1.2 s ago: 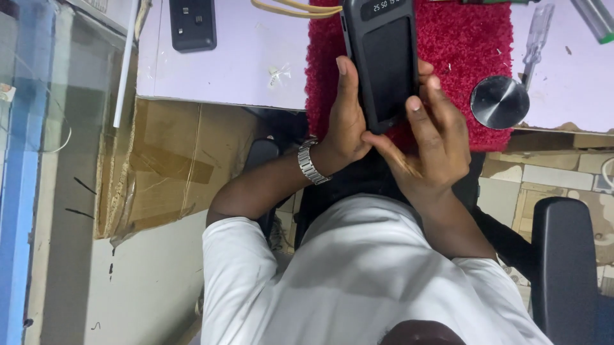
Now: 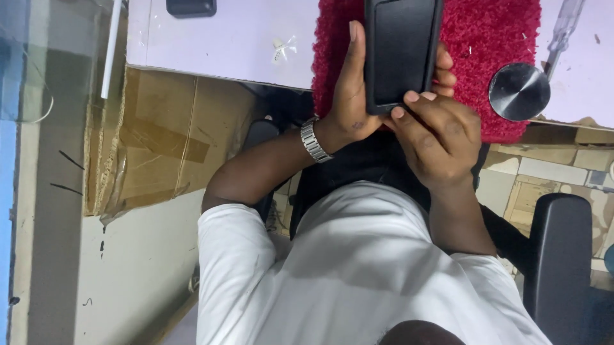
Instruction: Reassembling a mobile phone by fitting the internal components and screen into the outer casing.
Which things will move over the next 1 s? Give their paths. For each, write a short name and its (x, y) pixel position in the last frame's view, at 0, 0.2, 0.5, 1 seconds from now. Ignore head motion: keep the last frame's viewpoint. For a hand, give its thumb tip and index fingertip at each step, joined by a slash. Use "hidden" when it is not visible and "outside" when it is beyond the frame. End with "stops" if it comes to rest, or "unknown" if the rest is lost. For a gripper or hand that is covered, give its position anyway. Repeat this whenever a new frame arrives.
black mobile phone in casing: (403, 43) (404, 49) (407, 59) (400, 57)
left hand: (349, 31)/(443, 59) (349, 39)/(442, 60) (350, 47)/(442, 66) (347, 41)/(435, 64)

